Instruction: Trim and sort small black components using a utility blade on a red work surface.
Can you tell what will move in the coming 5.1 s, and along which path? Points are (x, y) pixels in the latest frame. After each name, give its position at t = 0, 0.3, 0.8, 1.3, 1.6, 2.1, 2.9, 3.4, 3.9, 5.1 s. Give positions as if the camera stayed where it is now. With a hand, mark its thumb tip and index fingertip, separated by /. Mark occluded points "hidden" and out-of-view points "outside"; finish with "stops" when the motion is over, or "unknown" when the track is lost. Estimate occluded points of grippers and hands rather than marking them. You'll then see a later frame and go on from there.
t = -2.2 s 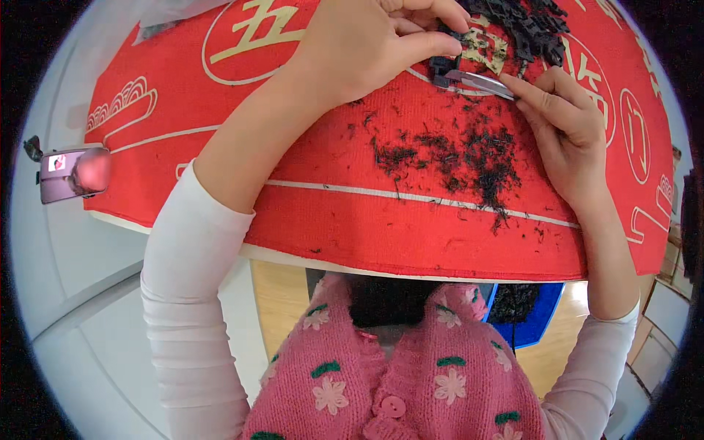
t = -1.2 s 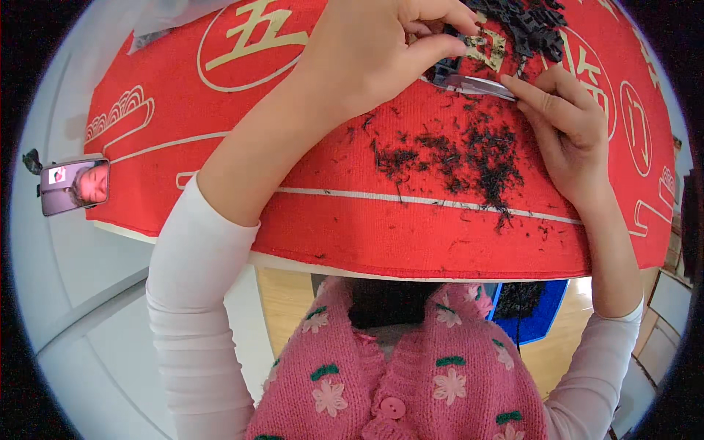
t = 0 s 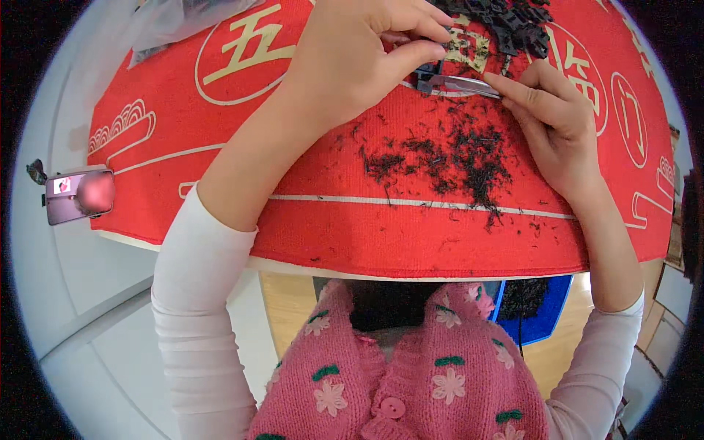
silver utility knife: (484, 89) (484, 90) (481, 90) (477, 100) (475, 91) (541, 45) (537, 41) (528, 46) (557, 38) (478, 71)
small black plastic clip: (429, 73) (428, 73) (426, 73) (423, 74) (420, 73) (430, 43) (476, 78) (480, 94) (487, 94) hidden
left hand: (434, 51)/(448, 40) (436, 54)/(450, 43) (432, 55)/(446, 42) (426, 53)/(440, 42) (424, 52)/(437, 40) (404, 45)/(401, 23) (454, 110)/(454, 100) (447, 120)/(453, 113) (449, 112)/(449, 91) unknown
right hand: (514, 103)/(486, 79) (513, 105)/(486, 80) (511, 104)/(484, 83) (509, 105)/(480, 85) (505, 104)/(477, 83) (534, 81)/(519, 52) (503, 90)/(496, 82) (507, 89)/(499, 83) (530, 63)/(508, 61) (519, 100)/(488, 66)

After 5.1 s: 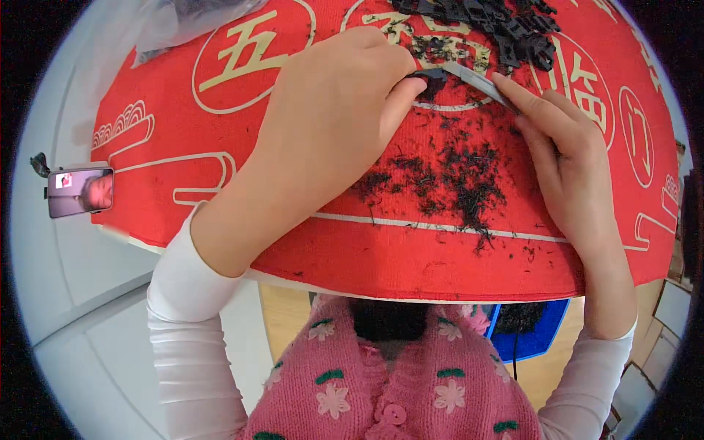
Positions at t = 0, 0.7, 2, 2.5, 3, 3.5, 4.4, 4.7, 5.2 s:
silver utility knife: (491, 89) (486, 89) (488, 85) (512, 59) (488, 88) (491, 91) (486, 100) (482, 101) (486, 87)
small black plastic clip: hidden (427, 79) (424, 85) (439, 106) (422, 74) (422, 73) (429, 82) (428, 87) (421, 78)
right hand: (531, 123)/(501, 84) (528, 123)/(500, 85) (525, 116)/(499, 78) (533, 106)/(506, 68) (527, 138)/(499, 82) (528, 143)/(497, 87) (521, 145)/(492, 91) (522, 148)/(491, 95) (519, 126)/(491, 74)

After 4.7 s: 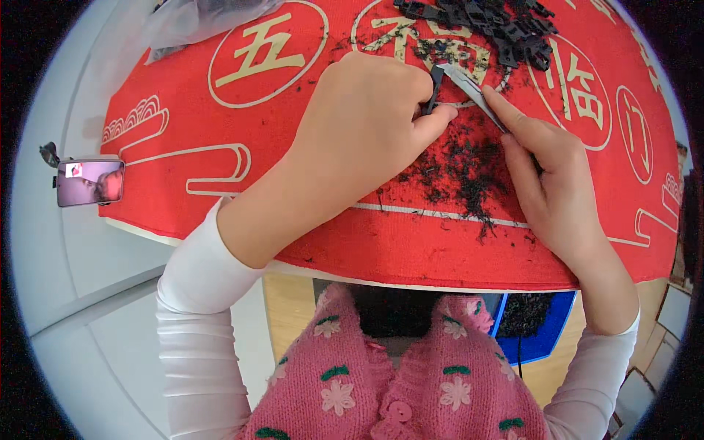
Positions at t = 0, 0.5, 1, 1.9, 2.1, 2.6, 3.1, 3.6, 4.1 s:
silver utility knife: (482, 101) (485, 88) (530, 51) (566, 55) (545, 69) (529, 52) (519, 59) (520, 57) (504, 58)
small black plastic clip: (432, 88) (426, 80) (472, 112) (503, 108) (494, 112) (483, 99) (475, 99) (472, 82) (421, 63)
left hand: (439, 107)/(404, 113) (427, 104)/(399, 105) (448, 135)/(438, 122) (474, 123)/(464, 105) (471, 139)/(462, 117) (465, 120)/(457, 124) (435, 102)/(438, 114) (455, 95)/(462, 96) (407, 89)/(404, 85)
right hand: (520, 143)/(490, 95) (517, 124)/(490, 77) (529, 102)/(522, 94) (548, 102)/(539, 83) (528, 121)/(520, 93) (520, 110)/(516, 97) (506, 123)/(503, 108) (500, 125)/(500, 116) (514, 117)/(499, 79)

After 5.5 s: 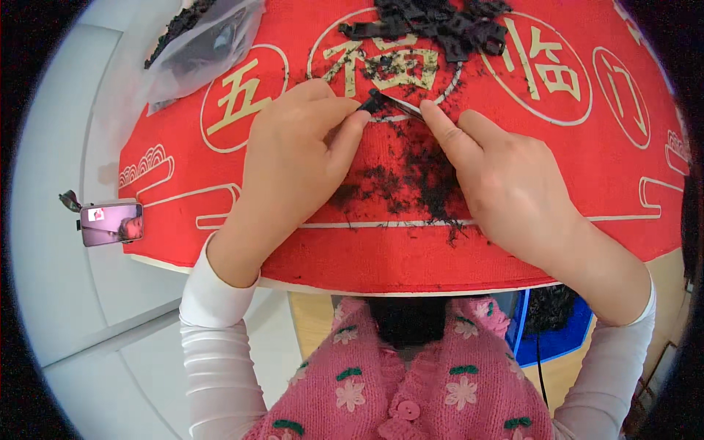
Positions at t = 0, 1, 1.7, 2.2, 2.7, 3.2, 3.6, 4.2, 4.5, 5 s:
silver utility knife: (420, 112) (445, 65) (461, 67) (464, 60) (452, 68) (446, 73) (446, 73) (472, 38) (495, 18) (578, 7)
small black plastic clip: (373, 103) (438, 112) (444, 109) (440, 105) (440, 103) (438, 111) (430, 113) (427, 116) (303, 89) (143, 97)
left hand: (354, 120)/(353, 113) (389, 132)/(410, 98) (384, 123)/(395, 95) (382, 123)/(388, 87) (377, 123)/(382, 87) (387, 129)/(385, 104) (378, 126)/(380, 102) (357, 98)/(354, 67) (314, 58)/(321, 47) (358, 66)/(361, 56)
right hand: (466, 155)/(431, 97) (464, 133)/(454, 121) (461, 144)/(459, 115) (462, 136)/(463, 101) (469, 132)/(459, 108) (468, 129)/(455, 112) (459, 139)/(451, 117) (476, 109)/(473, 91) (501, 70)/(496, 62) (564, 15)/(560, 29)

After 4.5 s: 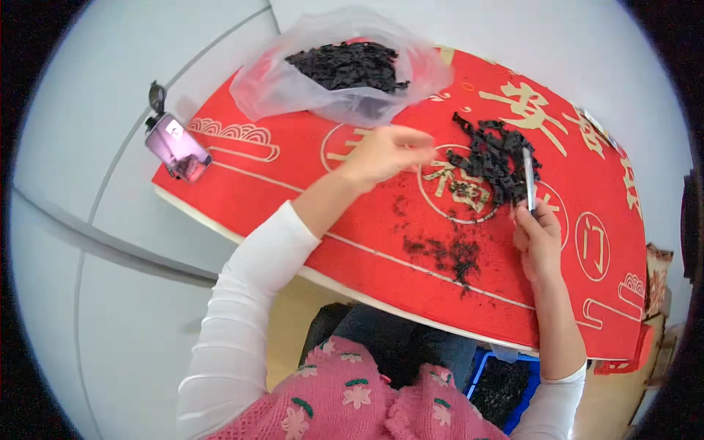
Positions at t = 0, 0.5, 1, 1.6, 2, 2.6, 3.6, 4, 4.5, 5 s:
silver utility knife: (529, 179) (589, 176) (575, 169) (558, 163) (570, 157) (564, 153) (533, 208) (517, 207) (538, 191) (501, 212)
small black plastic clip: (389, 164) (269, 78) stops
small black plastic clip: (458, 161) (458, 161) (458, 161) (470, 147) (455, 170) (474, 212) (452, 202) (454, 195) (460, 201) (444, 203)
left hand: (429, 157)/(432, 151) (443, 174)/(446, 168) (439, 152)/(442, 144) (451, 149)/(449, 150) (450, 160)/(460, 167) (451, 220)/(470, 203) (445, 217)/(461, 202) (445, 203)/(461, 188) (452, 206)/(465, 197) (443, 207)/(447, 201)
right hand: (519, 210)/(518, 205) (576, 181)/(569, 190) (565, 177)/(557, 186) (553, 176)/(550, 184) (566, 171)/(559, 172) (564, 160)/(545, 162) (539, 215)/(518, 216) (524, 220)/(509, 228) (539, 205)/(525, 206) (512, 230)/(504, 209)

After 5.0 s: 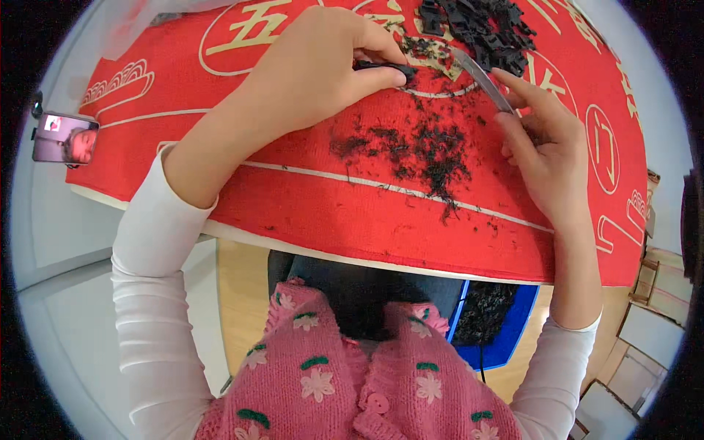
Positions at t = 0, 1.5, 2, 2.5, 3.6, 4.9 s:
silver utility knife: (488, 88) (448, 117) (462, 101) (448, 111) (448, 93) (466, 108)
small black plastic clip: (391, 73) (403, 97) (407, 94) (406, 96) (399, 87) (415, 90)
left hand: (392, 83)/(397, 74) (385, 102)/(384, 92) (385, 100)/(385, 90) (385, 101)/(380, 92) (381, 97)/(374, 87) (396, 79)/(415, 85)
right hand: (507, 116)/(493, 84) (490, 154)/(456, 117) (494, 139)/(465, 104) (486, 149)/(455, 113) (482, 135)/(458, 95) (478, 115)/(454, 94)

